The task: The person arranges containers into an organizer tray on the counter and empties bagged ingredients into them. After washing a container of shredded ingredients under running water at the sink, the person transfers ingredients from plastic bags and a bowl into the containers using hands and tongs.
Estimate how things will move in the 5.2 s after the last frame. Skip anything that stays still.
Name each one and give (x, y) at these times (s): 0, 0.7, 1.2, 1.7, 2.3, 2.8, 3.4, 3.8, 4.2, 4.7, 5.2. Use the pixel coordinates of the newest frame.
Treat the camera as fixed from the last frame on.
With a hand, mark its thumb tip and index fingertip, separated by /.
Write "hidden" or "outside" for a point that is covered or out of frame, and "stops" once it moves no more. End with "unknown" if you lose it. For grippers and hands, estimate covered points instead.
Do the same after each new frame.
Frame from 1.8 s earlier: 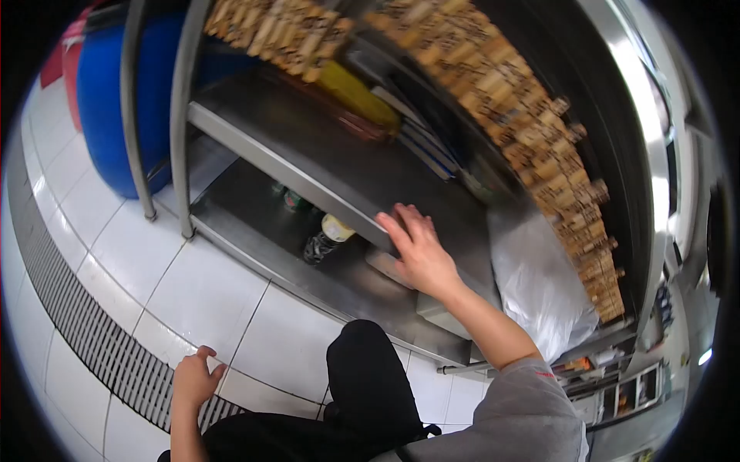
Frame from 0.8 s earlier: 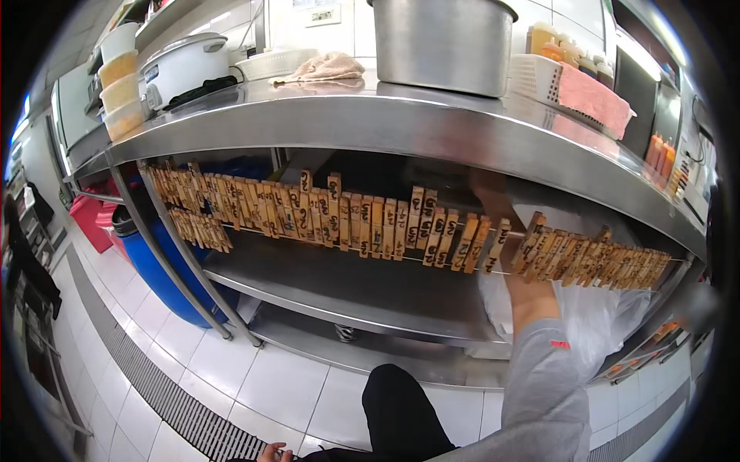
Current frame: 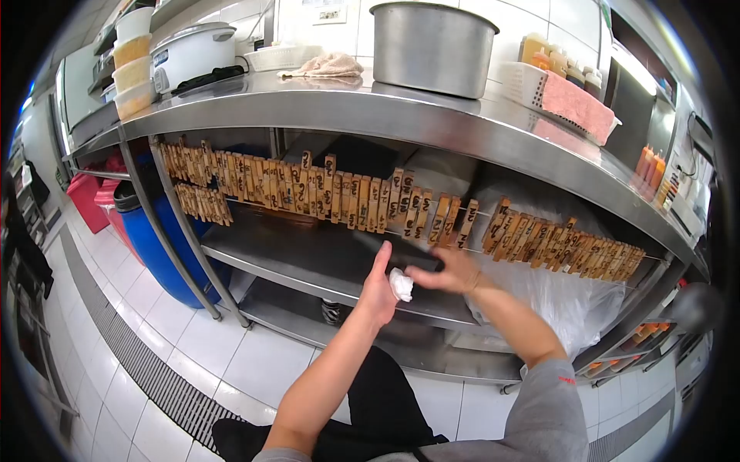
long black organizer tray: (399, 252) (343, 379) (276, 460) (112, 431) (120, 205) (251, 145) (298, 126) stops
white plastic container: hidden (242, 399) (81, 433) hidden hidden (144, 92) (200, 62) (195, 48) (189, 33) (182, 25) outside
white plastic container: hidden (280, 375) (130, 450) hidden hidden (182, 104) (235, 55) (236, 51) (236, 38) (228, 34) outside
white plastic container: hidden (304, 345) (151, 429) hidden (43, 116) (225, 42) outside (264, 1) outside outside outside
white plastic container: hidden (329, 310) (193, 410) hidden (84, 68) (265, 18) outside outside outside outside outside
white plastic container: hidden (352, 281) (226, 370) hidden (127, 10) outside outside stops
white plastic container: hidden (385, 251) (284, 343) hidden outside outside outside stops
crumpled white tissue: (400, 284) hidden hidden hidden hidden hidden hidden hidden (212, 19) hidden hidden
beige cleaning cloth: (326, 67) (326, 67) (326, 67) (326, 67) (298, 69) (482, 140) (557, 151) stops
left hand: (384, 246)/(398, 250) (230, 419)/(244, 402) (123, 427)/(147, 424) unknown
right hand: (418, 272)/(418, 245) (439, 316)/(444, 297) (323, 366)/(341, 334) unknown

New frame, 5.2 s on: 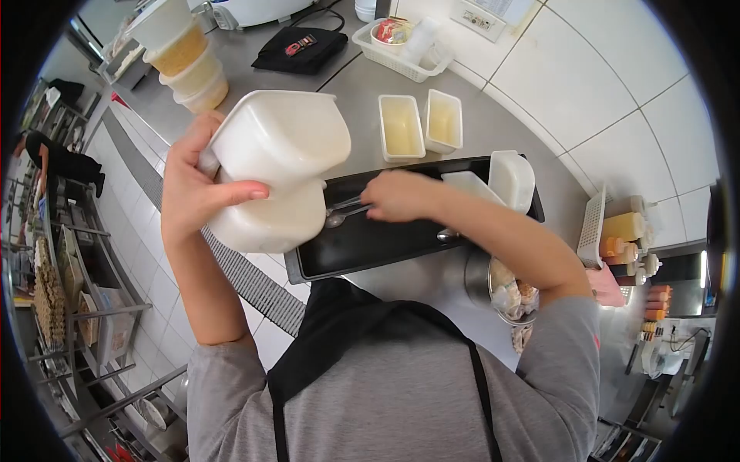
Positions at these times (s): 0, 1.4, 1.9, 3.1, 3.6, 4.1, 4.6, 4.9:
white plastic container: (268, 217) (323, 213) (317, 235) (325, 239) stops
white plastic container: (283, 139) (373, 215) (369, 229) stops
white plastic container: (400, 127) (418, 156) (400, 208) (411, 217) stops
white plastic container: (443, 120) (429, 100) (447, 153) (533, 207) (533, 207) (533, 207) (491, 213) (489, 212)
white plastic container: (468, 188) (468, 188) (468, 188) (547, 156) (498, 151) (501, 193) (546, 171) (595, 208)
white plastic container: (512, 180) (512, 180) (512, 180) (557, 154) (533, 145) (529, 188) (565, 158) (613, 202)
bunch of metal spoons: (347, 211) (409, 128) (394, 199) (589, 162) (563, 156) (573, 196) (556, 147) (613, 199)
crumpled white tissue: hidden hidden hidden (491, 135) (480, 187) hidden hidden hidden
left hand: (272, 190)/(251, 143) (367, 260)/(368, 243) (331, 215)/(340, 189) (519, 153)/(508, 149) (495, 192)/(491, 183) (485, 216)/(488, 204) (468, 204)/(474, 203) (493, 187)/(488, 188)
right hand: (377, 215)/(374, 204) (442, 138)/(446, 133) (430, 198)/(432, 180) (558, 175)/(583, 161) (540, 163)/(567, 152) (548, 198)/(567, 200) (556, 161)/(562, 162) (608, 203)/(613, 209)

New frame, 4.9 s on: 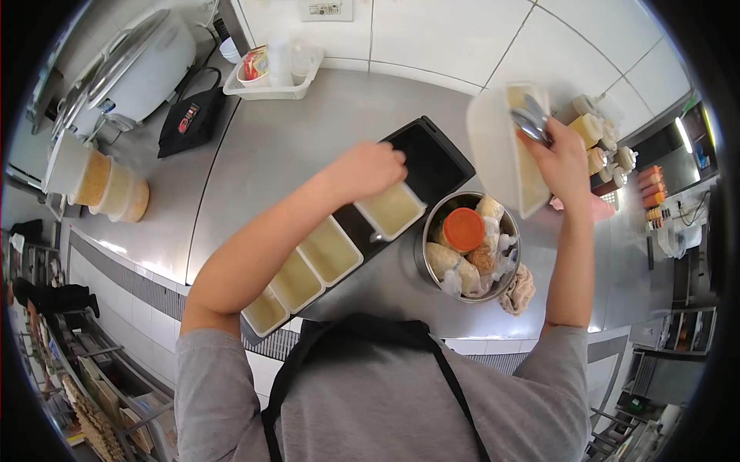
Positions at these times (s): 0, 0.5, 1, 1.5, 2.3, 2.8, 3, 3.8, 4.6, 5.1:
white plastic container: (390, 208) (419, 153) (419, 153) (419, 153) (419, 153) (419, 153) (419, 153) (419, 153) (419, 153) hidden
white plastic container: (503, 150) (570, 195) (435, 167) (349, 212) (350, 211) (350, 211) (350, 211) (350, 211) (350, 211) hidden
white plastic container: (532, 127) (600, 181) (470, 120) (387, 187) (385, 181) (385, 181) (385, 181) (385, 181) (385, 181) hidden
bunch of metal spoons: (533, 122) (607, 189) (451, 138) (368, 160) (429, 145) (387, 198) (348, 214) (369, 220) hidden hidden
metal spoon: (379, 236) (379, 236) (340, 174) (168, 288) (166, 286) (174, 292) (213, 297) (314, 278) hidden hidden
crumpled white tissue: hidden hidden hidden (178, 327) (176, 324) (183, 327) (200, 319) hidden (157, 415) (110, 383)
left hand: (390, 177)/(389, 178) (387, 208)/(383, 200) (311, 209)/(305, 199) (193, 316)/(186, 311) (191, 311)/(184, 306) (197, 314)/(190, 309) (214, 307)/(207, 300) (301, 269)/(309, 255) (163, 420)/(151, 408) (113, 386)/(104, 376)
right hand: (527, 130)/(539, 133) (588, 186)/(591, 177) (460, 149)/(465, 143) (381, 169)/(392, 158) (439, 149)/(449, 156) (398, 191)/(410, 193) (375, 214)/(387, 206) (331, 273)/(327, 253) (141, 401)/(134, 396) (112, 387)/(106, 384)

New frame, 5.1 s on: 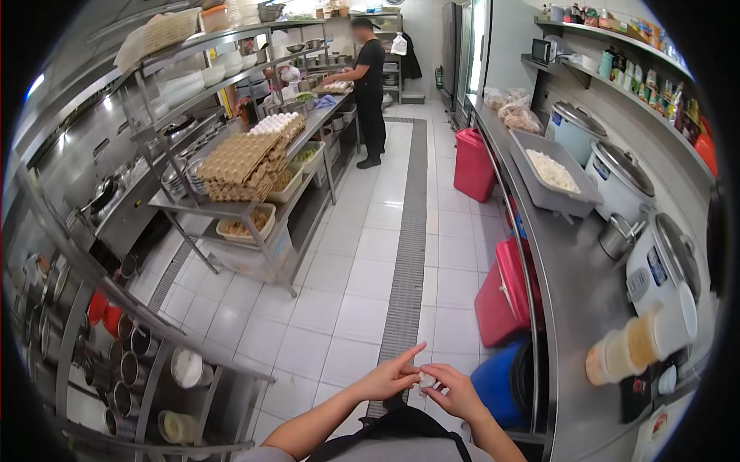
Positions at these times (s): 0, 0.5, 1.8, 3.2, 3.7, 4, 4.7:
crumpled white tissue: (427, 379) (428, 194) (411, 98) (405, 70) (386, 69) (374, 69) hidden
left hand: (417, 378)/(423, 345) (317, 329)/(316, 332) (411, 100)/(411, 100) (406, 70)/(406, 70) (385, 67)/(386, 66) (375, 69)/(372, 68) (390, 74)/(387, 74)
right hand: (425, 389)/(424, 370) (425, 186)/(424, 190) (415, 96)/(415, 92) (446, 111)/(447, 112) (417, 79)/(417, 80) (398, 80)/(398, 81) (395, 93)/(394, 93)

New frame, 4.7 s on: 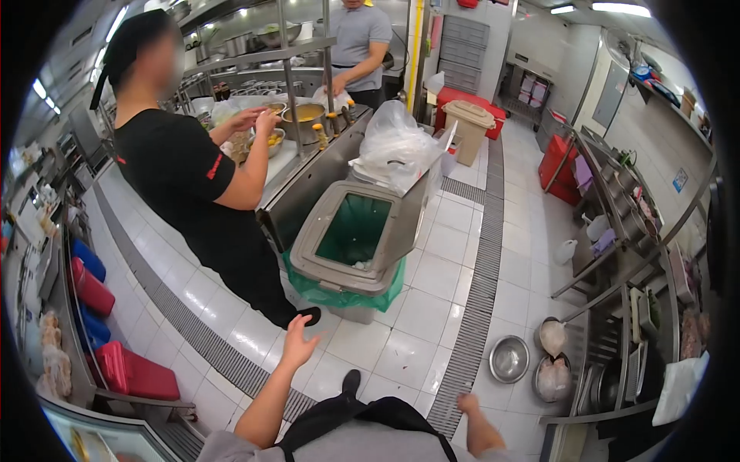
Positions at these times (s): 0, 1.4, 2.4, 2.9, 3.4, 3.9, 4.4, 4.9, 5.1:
long black organizer tray: hidden hidden (55, 212) (55, 212) (55, 212) (55, 212) (55, 217) (51, 230) (51, 230)
white plastic container: hidden hidden hidden hidden hidden (55, 196) (57, 204) (49, 225) (49, 225)
white plastic container: hidden hidden hidden hidden hidden (54, 196) (55, 207) (48, 223) (48, 223)
white plastic container: hidden hidden hidden hidden hidden (52, 195) (53, 207) (48, 222) (48, 222)
white plastic container: hidden hidden hidden hidden hidden (49, 195) (49, 206) (48, 220) (48, 220)
white plastic container: hidden hidden hidden hidden hidden (51, 195) (51, 206) (48, 221) (48, 221)
white plastic container: hidden hidden hidden hidden hidden (50, 195) (50, 206) (48, 220) (48, 220)
left hand: (318, 337)/(308, 317) (99, 326)/(99, 322) unknown
right hand: (454, 403)/(457, 402) (238, 328)/(242, 330) unknown

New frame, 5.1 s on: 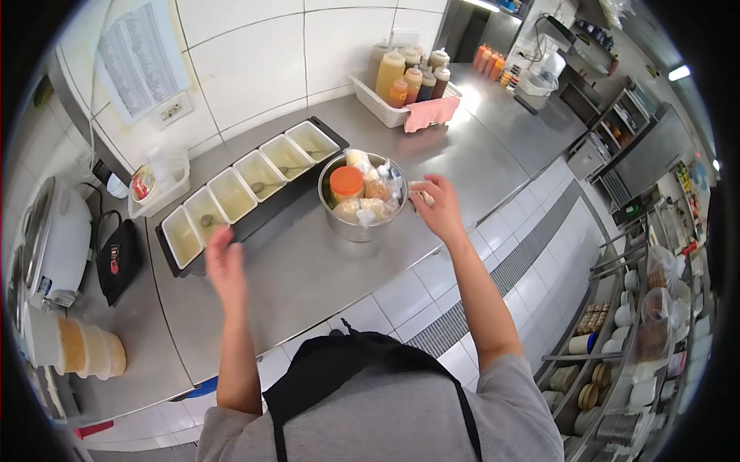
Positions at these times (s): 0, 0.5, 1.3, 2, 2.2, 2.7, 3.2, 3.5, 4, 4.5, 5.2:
round steel pot: (362, 196) (362, 196) (362, 196) (362, 196) (362, 196) (362, 196) (362, 196) (362, 199) (440, 134) (464, 136) (464, 136)
jar with orange lid: (346, 182) (351, 178) (287, 238) stops
small bag of pale yellow ingredient: (357, 162) (357, 162) (404, 122) (418, 145) stops
bag of pale minced ingredient: (361, 210) (361, 210) (361, 210) (352, 193) (321, 203) (342, 244) (341, 249) stops
bag of brown crumbs: (377, 187) (377, 187) (377, 187) (374, 190) (399, 123) (394, 137) (390, 150) stops
small clear bag with orange contents: hidden hidden (394, 192) (385, 198) (397, 145) (403, 166) stops
small knotted bag of reddish-brown ingredient: hidden hidden hidden hidden (362, 153) (362, 153) (355, 166) (308, 177) (285, 187) (334, 192) (361, 205)
left hand: (238, 246)/(224, 229) (358, 194)/(342, 169) (300, 240)/(274, 224) (352, 194)/(341, 181) (330, 200)/(319, 189) (344, 222)/(334, 211) (365, 189)/(338, 165) (318, 200)/(286, 179) (295, 210)/(260, 194) (348, 209)/(320, 198) (238, 233)/(214, 229)
right hand: (419, 198)/(417, 186) (390, 175)/(389, 163) (410, 126)/(409, 118) (386, 189)/(364, 174) (403, 136)/(391, 115) (380, 152)/(368, 140) (357, 160)/(357, 163) (383, 167)/(389, 163) (478, 135)/(476, 128) (504, 152)/(510, 155) (359, 197)/(352, 192)

